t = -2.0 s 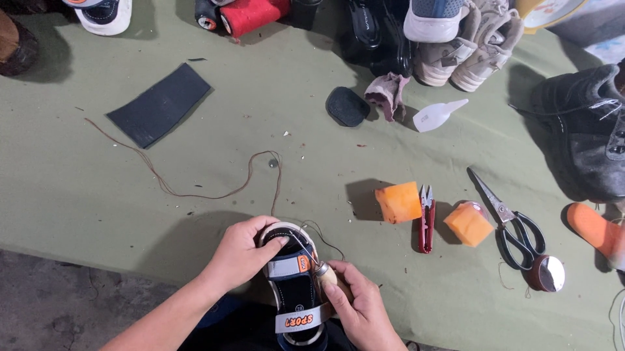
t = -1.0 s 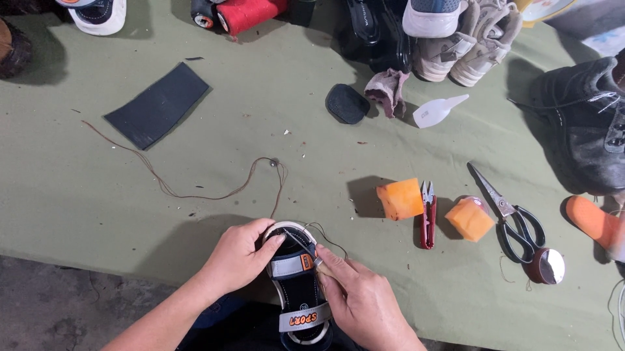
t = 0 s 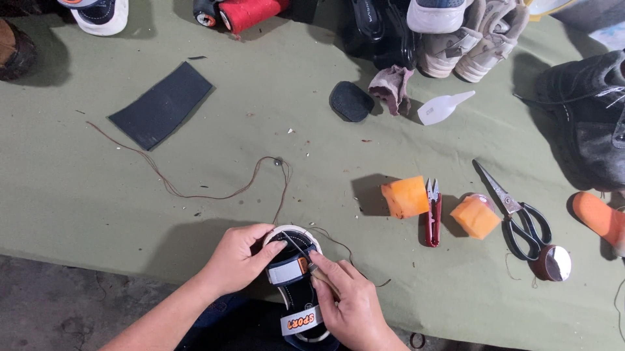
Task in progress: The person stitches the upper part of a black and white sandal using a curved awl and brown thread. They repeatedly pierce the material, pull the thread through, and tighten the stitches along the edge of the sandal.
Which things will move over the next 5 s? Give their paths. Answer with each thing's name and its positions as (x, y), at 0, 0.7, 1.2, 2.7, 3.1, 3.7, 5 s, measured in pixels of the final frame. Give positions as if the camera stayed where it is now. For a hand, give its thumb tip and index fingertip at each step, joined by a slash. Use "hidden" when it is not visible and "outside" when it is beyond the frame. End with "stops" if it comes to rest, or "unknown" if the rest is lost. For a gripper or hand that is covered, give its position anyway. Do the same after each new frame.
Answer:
left hand: (283, 242)/(286, 241) (289, 244)/(271, 257) (281, 250)/(266, 256) (279, 256)/(267, 257) (286, 250)/(279, 252) (295, 213)/(296, 218) (294, 245)/(297, 232)
right hand: (318, 279)/(314, 253) (335, 280)/(328, 257) (324, 276)/(321, 256) (313, 279)/(310, 260) (318, 282)/(318, 254) (316, 281)/(314, 251) (326, 285)/(318, 261)

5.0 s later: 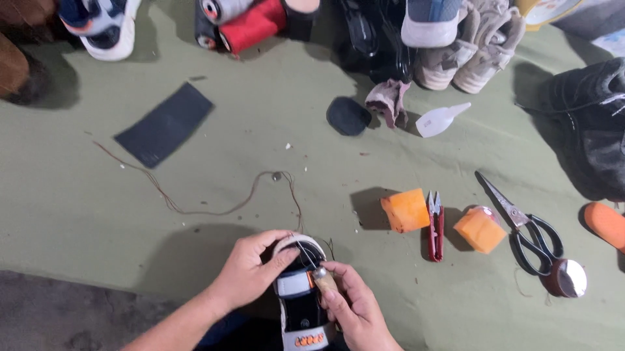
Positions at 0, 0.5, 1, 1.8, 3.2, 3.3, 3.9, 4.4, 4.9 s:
wooden-handled awl: (323, 279) (323, 281) (327, 289) (322, 291) (343, 303) (342, 297) stops
left hand: (296, 250)/(300, 238) (297, 252)/(296, 255) (298, 267)/(276, 273) (291, 259)/(286, 265) (284, 251)/(289, 245) (282, 253)/(283, 236) (302, 249)/(297, 250) (298, 247)/(293, 254) (297, 254)/(295, 254)
right hand: (328, 290)/(320, 267) (325, 297)/(326, 268) (331, 294)/(325, 281) (329, 304)/(323, 284) (348, 316)/(344, 298) (348, 315)/(346, 293) stops

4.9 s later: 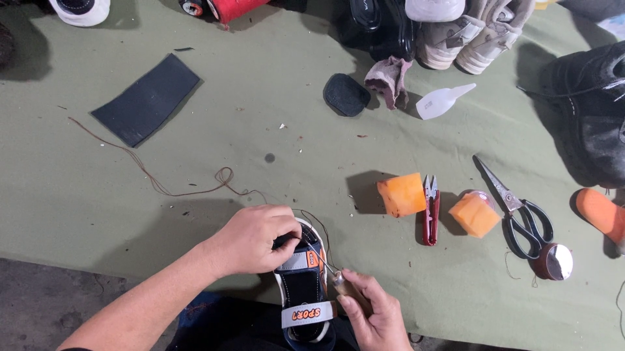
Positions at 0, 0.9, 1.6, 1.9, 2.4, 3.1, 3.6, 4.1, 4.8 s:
wooden-handled awl: (341, 281) (365, 257) (398, 228) stops
left hand: (293, 239)/(291, 240) (280, 236)/(296, 241) (288, 233)/(295, 226) (294, 226)/(298, 218) (291, 225)/(295, 216) (293, 224)/(297, 216) (295, 226)/(298, 220) (296, 223)/(298, 216) (291, 222)/(291, 223)
right hand: (344, 299)/(344, 274) (358, 270)/(363, 248) (314, 219)/(311, 220) (316, 228)/(311, 235) (312, 227)/(308, 221) (301, 231)/(301, 233) (294, 238)/(304, 229) (303, 228)/(303, 228) (305, 229)/(302, 208)

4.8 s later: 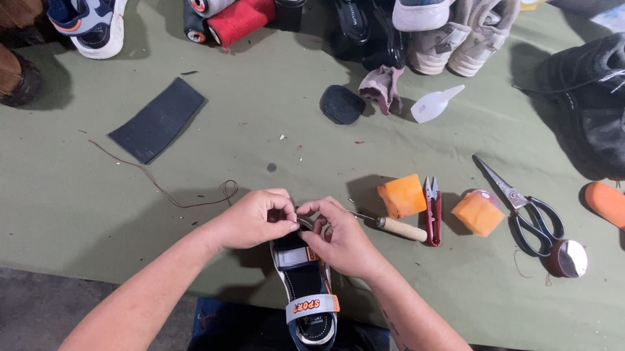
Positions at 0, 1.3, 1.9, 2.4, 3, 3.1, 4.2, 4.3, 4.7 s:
brown thread: (230, 199) (227, 197) (236, 207) (276, 224) (277, 201) (277, 201) (236, 158) (240, 157) (249, 157)
left hand: (291, 228)/(291, 229) (275, 215)/(288, 211) (292, 241)/(306, 229) (279, 218)/(279, 230) (266, 160)/(268, 176) (263, 151)/(263, 169) (288, 208)/(291, 212) (286, 203)/(289, 211) (293, 211)/(285, 226)
right hand: (305, 234)/(301, 214) (325, 266)/(329, 244) (369, 289)/(347, 295) (328, 264)/(315, 281) (324, 269)/(311, 287) (323, 270)/(310, 287) (336, 253)/(321, 264) (328, 254)/(317, 264) (296, 272)/(308, 250)

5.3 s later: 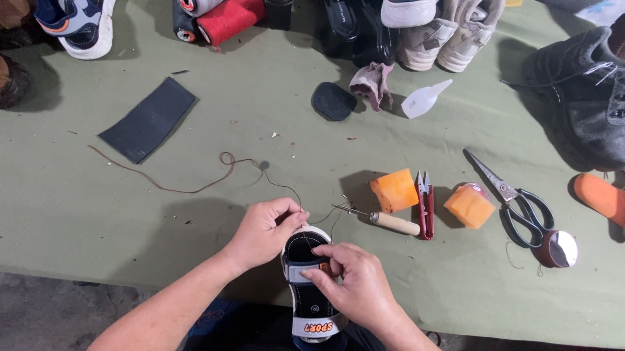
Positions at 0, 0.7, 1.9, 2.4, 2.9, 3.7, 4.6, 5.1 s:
black and white sport sandal: (312, 290) (310, 293) (292, 303) (292, 303) (289, 303) stops
wooden-handled awl: (383, 219) (383, 219) (383, 219) (383, 219) (383, 219) (380, 247) (307, 282) (305, 284)
brown thread: (255, 164) (251, 169) (248, 175) (235, 190) (240, 201) (224, 188) (217, 177) (214, 178)
left hand: (305, 215)/(301, 227) (290, 202)/(290, 218) (283, 202)/(284, 208) (266, 205)/(267, 212) (288, 238)/(287, 229) (210, 169)/(208, 165) (280, 235)/(272, 238) (264, 202)/(262, 214)
right hand: (305, 271)/(314, 254) (315, 261)/(327, 278) (351, 260)/(357, 262) (348, 324)/(352, 328) (390, 343)/outside (377, 253)/(384, 235) (286, 292)/(289, 267) (286, 287)/(288, 273)

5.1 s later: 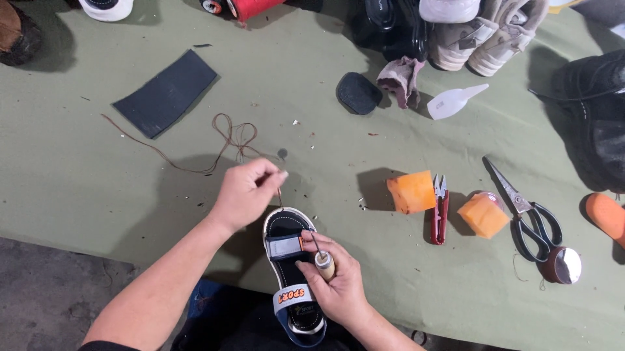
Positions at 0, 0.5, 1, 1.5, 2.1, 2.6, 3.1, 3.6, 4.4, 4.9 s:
black and white sport sandal: (294, 276) (302, 277) (307, 272) (308, 275) (309, 276) (310, 276) (310, 279) (309, 279) (307, 280) (305, 275)
wooden-handled awl: (323, 260) (342, 258) (334, 265) (339, 257) (340, 258) (339, 259) (339, 261) (339, 261) (331, 254) (327, 254)
left hand: (284, 176)/(280, 188) (292, 223)/(284, 221) (292, 217)/(294, 211) (294, 221)/(296, 219) (297, 222)/(282, 235) (299, 223)/(279, 234) (299, 224)/(277, 236) (298, 225)/(277, 236) (294, 233)/(277, 238) (292, 234)/(276, 237)
right hand: (301, 262)/(304, 248) (339, 259)/(324, 242) (336, 275)/(332, 242) (339, 266)/(337, 243) (343, 270)/(336, 239) (342, 273)/(336, 241) (343, 275)/(336, 244) (339, 273)/(334, 242) (332, 264)/(325, 241) (325, 264)/(322, 240)

